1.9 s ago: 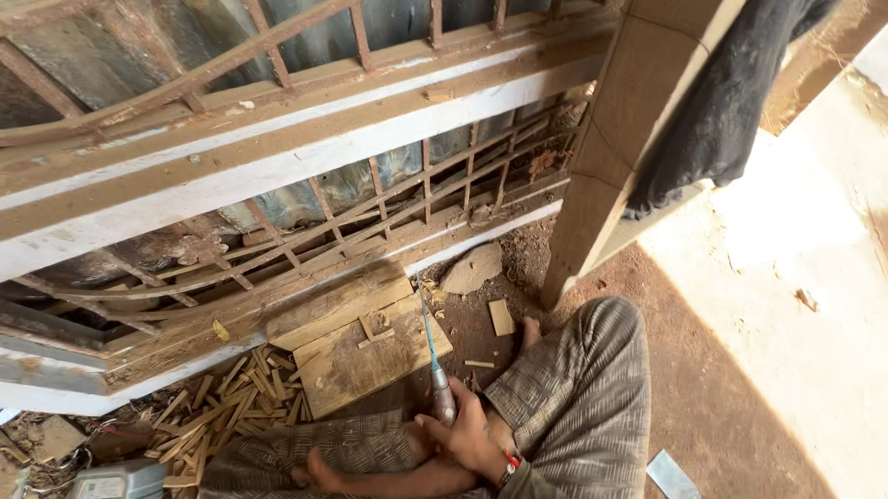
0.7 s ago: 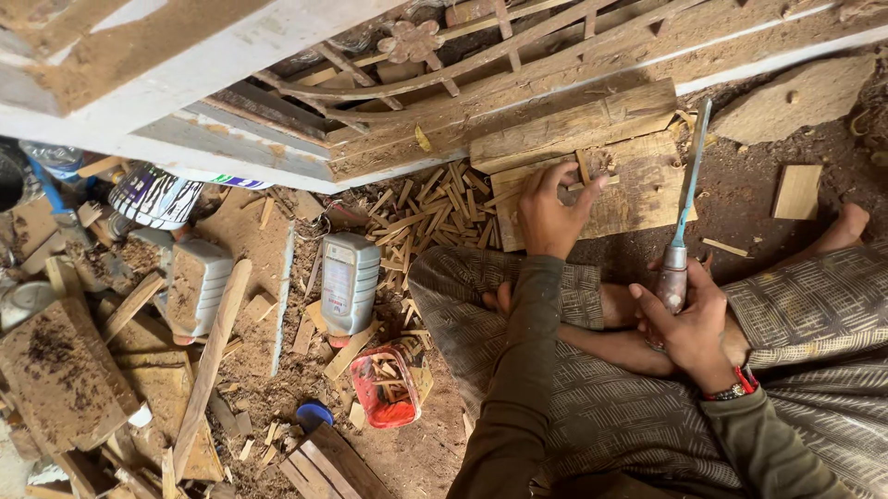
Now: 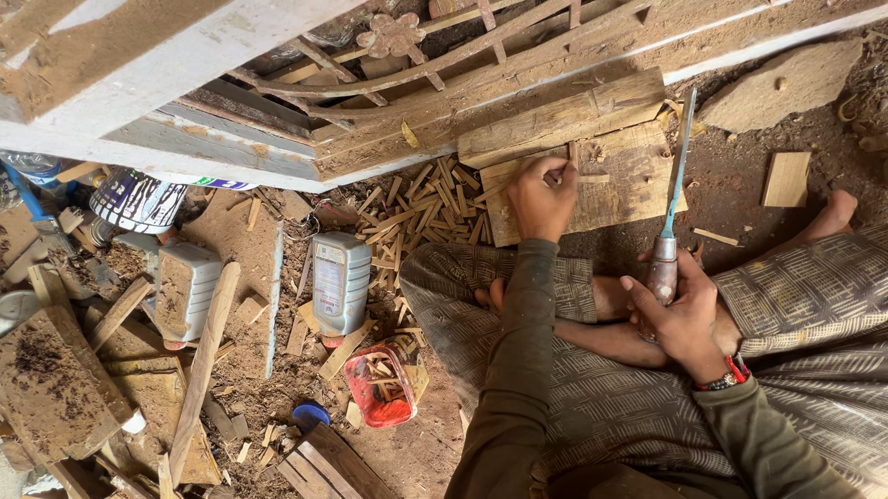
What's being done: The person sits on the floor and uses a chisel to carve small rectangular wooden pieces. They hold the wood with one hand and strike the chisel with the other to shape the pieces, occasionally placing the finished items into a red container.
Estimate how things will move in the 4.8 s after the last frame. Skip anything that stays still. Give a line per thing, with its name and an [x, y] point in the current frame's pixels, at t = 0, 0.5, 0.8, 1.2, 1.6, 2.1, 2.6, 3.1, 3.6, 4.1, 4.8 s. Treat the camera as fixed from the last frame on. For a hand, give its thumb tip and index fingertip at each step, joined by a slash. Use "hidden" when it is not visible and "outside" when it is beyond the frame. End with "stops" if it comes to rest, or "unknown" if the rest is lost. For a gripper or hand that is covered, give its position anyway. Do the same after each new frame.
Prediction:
wide chisel with turquoise blade and brown handle: [669, 226] [669, 227] [666, 229] [674, 243] [668, 245] [648, 269] [634, 265] [625, 260] [616, 242] [614, 242] [624, 248]
left hand: [568, 165]/[566, 165] [564, 186]/[561, 171] [576, 187]/[570, 173] [579, 186]/[576, 175] [578, 186]/[572, 177] [583, 186]/[559, 177] [577, 187]/[558, 174] [577, 188]/[556, 166] [574, 184]/[554, 162] [569, 177]/[549, 159] [577, 185]/[578, 139]
right hand: [626, 282]/[641, 260] [628, 284]/[641, 260] [629, 287]/[640, 260] [651, 298]/[659, 276] [648, 299]/[657, 274] [665, 337]/[675, 284] [647, 326]/[653, 279] [636, 320]/[640, 271] [630, 303]/[634, 258] [628, 301]/[632, 254] [633, 305]/[640, 257]

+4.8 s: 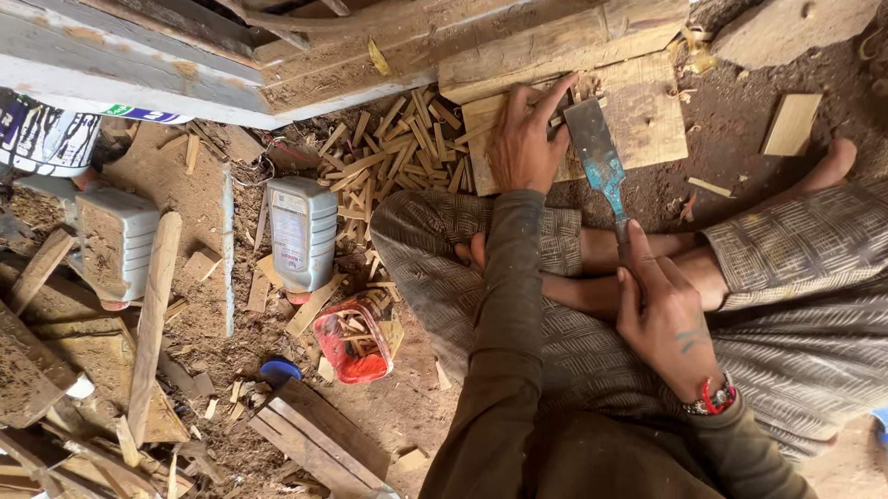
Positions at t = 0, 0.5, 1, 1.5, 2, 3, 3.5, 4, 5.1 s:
wide chisel with turquoise blade and brown handle: [617, 208] [615, 211] [610, 202] [599, 190] [599, 182] [656, 224] [645, 224] [629, 215] [627, 214]
small rectangular wooden piece: [576, 89] [568, 98] [565, 88] [559, 81] [563, 84] [572, 91] stops
left hand: [563, 130]/[567, 75] [559, 131]/[560, 82] [555, 122]/[547, 83] [545, 115]/[522, 101] [544, 119]/[519, 106] [583, 122]/[570, 102] [577, 125]/[560, 105] [566, 126]/[553, 97] [568, 131]/[551, 111]
right hand: [624, 270]/[635, 218] [625, 276]/[633, 223] [620, 266]/[627, 211] [612, 255]/[619, 203] [611, 248]/[620, 196] [690, 289]/[677, 241] [663, 294]/[667, 244] [639, 279]/[647, 230] [640, 278]/[643, 226]

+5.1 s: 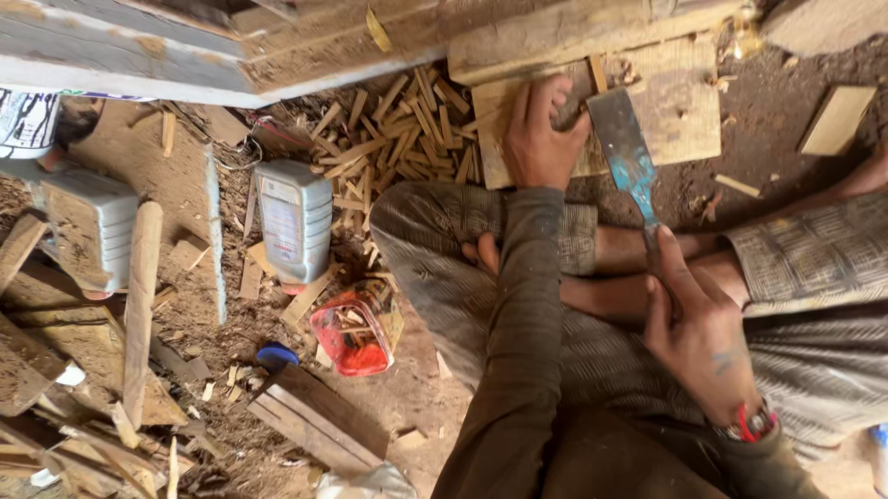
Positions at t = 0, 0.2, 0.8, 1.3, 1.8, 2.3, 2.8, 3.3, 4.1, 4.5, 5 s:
wide chisel with turquoise blade and brown handle: [647, 211] [646, 209] [640, 213] [650, 221] [639, 213] [640, 209] [636, 208] [632, 198] [629, 192] [726, 207] [705, 202]
small rectangular wooden piece: [598, 75] [598, 75] [586, 77] [607, 89] [589, 78] [593, 79] [593, 79] [593, 79] [587, 73] [584, 70] [577, 71]
left hand: [582, 105]/[565, 84] [581, 107]/[565, 86] [574, 115]/[570, 67] [584, 119]/[588, 66] [580, 113]/[577, 63] [573, 112]/[558, 83] [573, 108]/[553, 89] [577, 109]/[554, 88] [582, 105]/[554, 86] [595, 98]/[579, 64] [590, 94]/[572, 96]
right hand: [655, 280]/[663, 225] [653, 280]/[663, 225] [652, 284]/[658, 229] [656, 282]/[664, 227] [651, 279]/[659, 223] [647, 272]/[655, 218] [646, 272]/[654, 219] [644, 263]/[652, 211] [669, 258]/[656, 203] [741, 279]/[743, 216] [719, 277]/[723, 216]

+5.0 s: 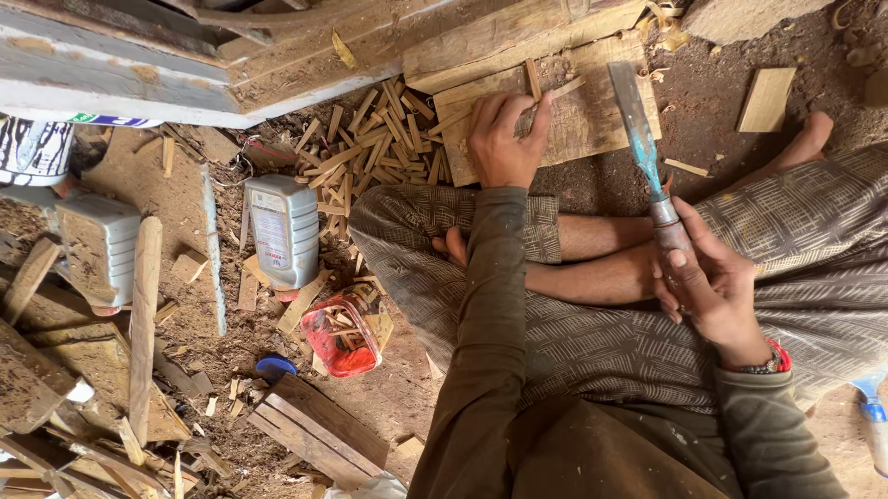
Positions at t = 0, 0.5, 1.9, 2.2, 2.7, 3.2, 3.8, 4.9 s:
wide chisel with turquoise blade and brown handle: [655, 187] [648, 183] [611, 197] [607, 193] [602, 192] [600, 192] [605, 193] [607, 199]
small rectangular wooden piece: [533, 79] [543, 75] [556, 69] [556, 69] [556, 69] [553, 72] [557, 73] [564, 82]
left hand: [549, 99]/[533, 102] [551, 103]/[536, 108] [548, 104]/[533, 87] [547, 101]/[534, 85] [547, 109]/[534, 83] [542, 103]/[540, 55] [547, 105]/[538, 53] [549, 106]/[534, 70]
right hand: [674, 255]/[673, 200] [667, 251]/[666, 193] [624, 260]/[632, 213] [621, 259]/[627, 213] [618, 259]/[625, 213] [612, 247]/[620, 199] stops

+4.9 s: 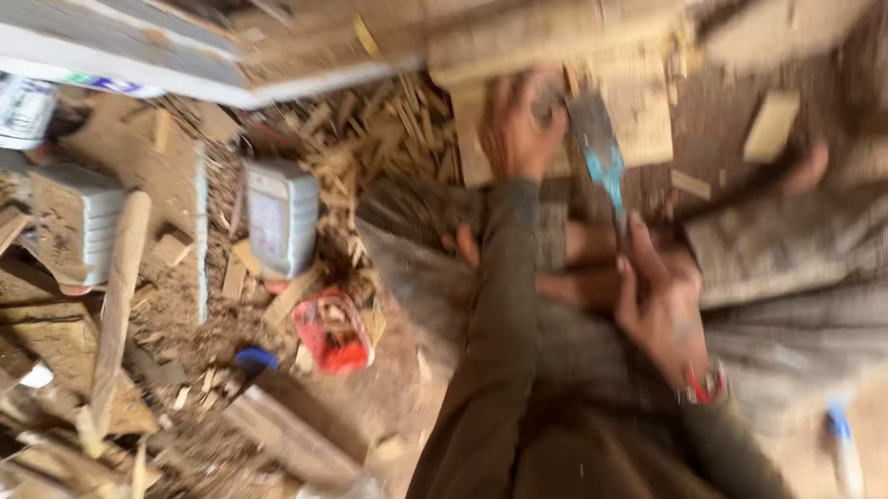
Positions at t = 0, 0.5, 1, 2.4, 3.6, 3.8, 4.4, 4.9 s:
wide chisel with turquoise blade and brown handle: [615, 198] [613, 172] [607, 167] [608, 160] [658, 212] [654, 213] [675, 235] [678, 227]
small rectangular wooden piece: [572, 79] hidden hidden hidden [553, 78] [558, 95] hidden hidden
small rectangular wooden piece: hidden hidden hidden hidden hidden hidden [490, 108] [567, 71]
left hand: [554, 102]/[542, 65] [559, 104]/[544, 66] [558, 103]/[535, 66] [556, 98]/[533, 63] [568, 107]/[556, 89] [565, 113]/[550, 87] [488, 150]/[472, 132] [565, 113]/[562, 99]
right hand: [621, 250]/[632, 203] [623, 239]/[633, 192] [624, 241]/[632, 195] [619, 223]/[628, 173] [676, 274]/[673, 223] [675, 275]/[669, 225] [696, 288]/[697, 244] [697, 293]/[699, 244]

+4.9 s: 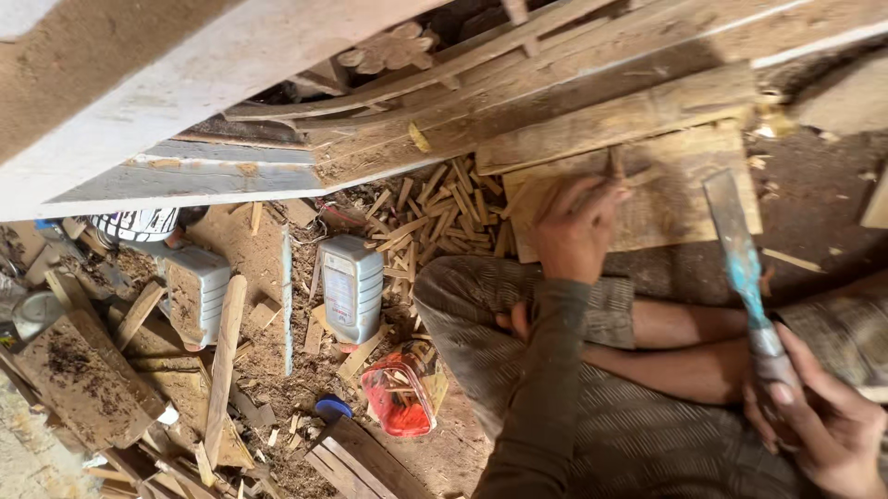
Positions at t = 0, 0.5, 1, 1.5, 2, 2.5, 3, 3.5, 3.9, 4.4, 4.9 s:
wide chisel with turquoise blade and brown handle: [756, 313] [733, 310] [693, 309] [675, 300] [656, 278] [647, 267] [643, 257] [713, 294] [695, 290] [700, 295] [673, 296]
left hand: [620, 195]/[616, 183] [618, 198]/[595, 164] [615, 195]/[594, 156] [608, 192]/[592, 155] [602, 184]/[579, 163] [595, 182]/[573, 169] [594, 188]/[573, 170] [622, 191]/[616, 162] [625, 198]/[609, 179] [627, 184]/[599, 157] [609, 186]/[596, 157]
right hand: [777, 392]/[782, 336] [751, 387]/[757, 328] [709, 385]/[725, 336] [688, 369]/[698, 321] [671, 355]/[679, 305] [665, 345]/[673, 295] [660, 334]/[669, 284] [731, 358]/[725, 302] [718, 361]/[713, 306] [710, 370]/[723, 320] [685, 364]/[697, 316]

